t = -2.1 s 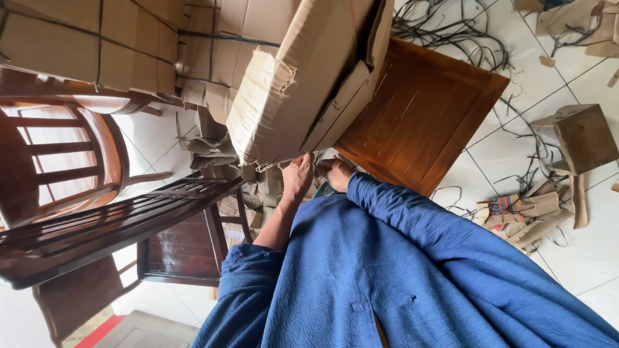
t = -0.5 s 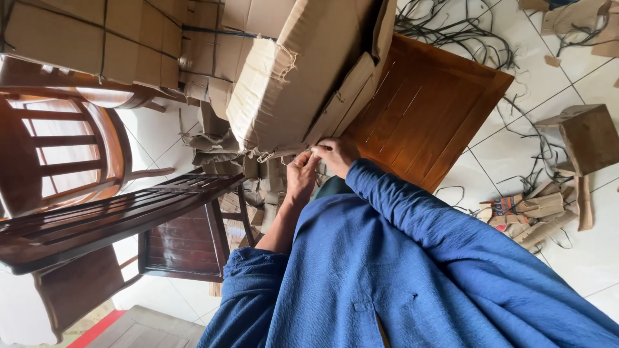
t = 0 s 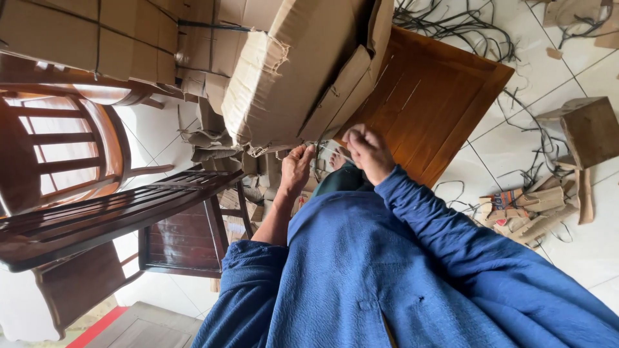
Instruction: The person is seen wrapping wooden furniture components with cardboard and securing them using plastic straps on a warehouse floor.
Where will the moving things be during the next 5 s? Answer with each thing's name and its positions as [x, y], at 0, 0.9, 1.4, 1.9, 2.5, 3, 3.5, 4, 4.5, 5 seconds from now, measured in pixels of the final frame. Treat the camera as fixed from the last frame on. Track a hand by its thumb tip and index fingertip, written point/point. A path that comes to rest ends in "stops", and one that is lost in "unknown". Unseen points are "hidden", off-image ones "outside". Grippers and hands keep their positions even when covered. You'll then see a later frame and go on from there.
black plastic tying strap: [324, 138] [335, 137] [328, 130] [333, 142] [340, 159] [317, 146] stops
left hand: [314, 149]/[314, 160] [297, 146]/[296, 155] [292, 156]/[288, 159] [326, 148]/[325, 154] [323, 156]/[328, 166] [322, 153]/[324, 165] [314, 160]/[322, 164] [310, 161]/[322, 167] [324, 163]/[331, 160] [317, 163]/[325, 162]
right hand: [350, 135]/[343, 138] [331, 138]/[348, 148] [347, 120]/[365, 134] [342, 155]/[345, 172] [366, 145]/[368, 154] [315, 146]/[312, 148] [319, 139]/[320, 144] [321, 140]/[319, 141] [321, 146]/[320, 143] [319, 146]/[315, 146]

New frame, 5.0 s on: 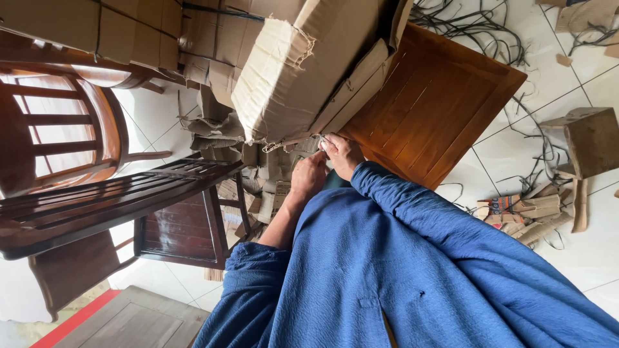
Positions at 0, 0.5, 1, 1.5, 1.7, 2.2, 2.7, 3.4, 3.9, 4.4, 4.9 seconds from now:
torn cardboard backrest wrap: [319, 66] [319, 66] [319, 66] [319, 65] [320, 64] [330, 39] [309, 68] [316, 65] stops
left hand: [322, 161]/[330, 160] [323, 140]/[325, 134] [321, 140]/[328, 150] [326, 140]/[329, 150] [323, 140]/[327, 147] [316, 144]/[319, 152] [317, 142]/[322, 153] [329, 139]/[331, 149] [324, 150]/[330, 149] [329, 142]/[327, 152] [321, 143]/[323, 148]
right hand: [325, 145]/[321, 144] [326, 144]/[325, 148] [366, 106]/[373, 78] [355, 95]/[365, 67] [378, 79]/[391, 55] outside outside [324, 145]/[329, 135] [322, 156]/[323, 154] [335, 147]/[332, 149] [345, 135]/[342, 137]

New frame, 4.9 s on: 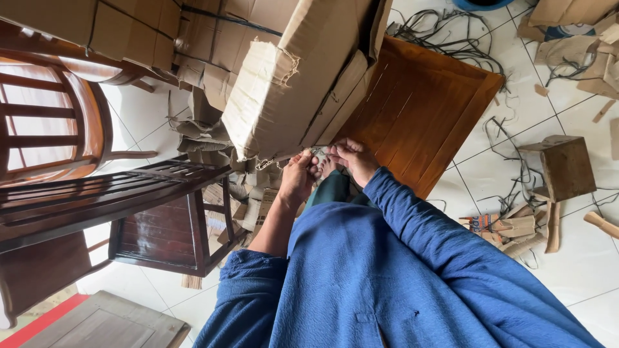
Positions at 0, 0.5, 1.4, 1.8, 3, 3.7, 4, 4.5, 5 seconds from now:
black plastic tying strap: [320, 148] [324, 149] [315, 159] [319, 154] [309, 152] [318, 161] [317, 155] [310, 151] [310, 149]
right hand: [335, 144]/[331, 146] [341, 146]/[338, 145] [325, 167]/[315, 160] [334, 168]/[325, 157] [325, 170]/[305, 150] [325, 163]/[324, 161] [322, 154]/[321, 157] [313, 153]/[313, 150] [315, 153]/[313, 158]

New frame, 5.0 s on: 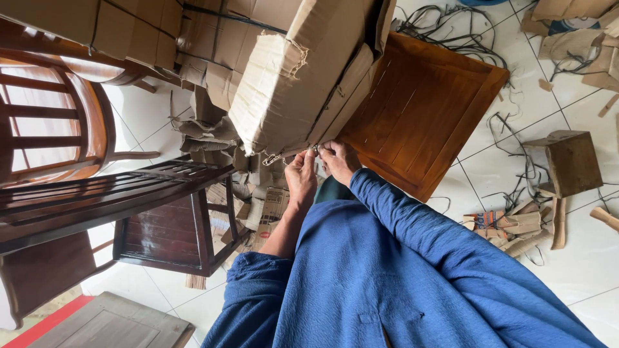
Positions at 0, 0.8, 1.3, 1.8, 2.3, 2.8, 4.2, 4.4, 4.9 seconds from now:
black plastic tying strap: [315, 148] [320, 147] [319, 146] [339, 89] stops
torn cardboard backrest wrap: [313, 71] [313, 71] [313, 71] [313, 71] [335, 26] [334, 31] [343, 10] stops
left hand: [312, 152]/[319, 153] [311, 157]/[311, 158] [306, 157]/[308, 163] [339, 189]/[341, 177] [315, 81]/[282, 43] [318, 78]/[289, 73] [318, 74]/[295, 77] stops
right hand: [319, 152]/[317, 157] [337, 141]/[332, 143] [336, 127]/[338, 127] [373, 105]/[379, 90] [355, 50]/[360, 33] outside outside outside outside

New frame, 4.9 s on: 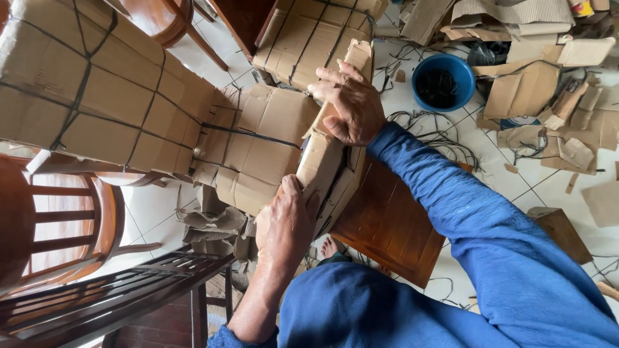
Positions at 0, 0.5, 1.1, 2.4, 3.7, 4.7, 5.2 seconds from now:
torn cardboard backrest wrap: [331, 137] [331, 137] [331, 136] [332, 143] [327, 160] stops
left hand: [316, 194]/[299, 196] [317, 195]/[297, 191] [318, 187]/[299, 175] [309, 217]/[283, 201] [297, 232]/[287, 227] [301, 242]/[295, 232] [301, 242]/[294, 235]
right hand: [328, 123]/[315, 95] [313, 112]/[321, 110] [297, 162]/[305, 150] [314, 120]/[325, 124] stops

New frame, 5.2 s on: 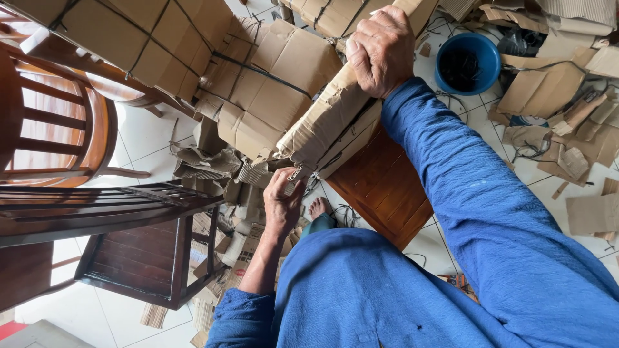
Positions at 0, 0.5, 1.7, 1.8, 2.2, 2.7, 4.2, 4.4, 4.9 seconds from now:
left hand: [304, 179]/[299, 170] [305, 179]/[304, 173] [310, 181]/[309, 174] [309, 180]/[308, 177] [311, 182]/[306, 176] [313, 177]/[308, 189] [320, 148]/[283, 134] [325, 153]/[294, 133] [319, 153]/[292, 137]

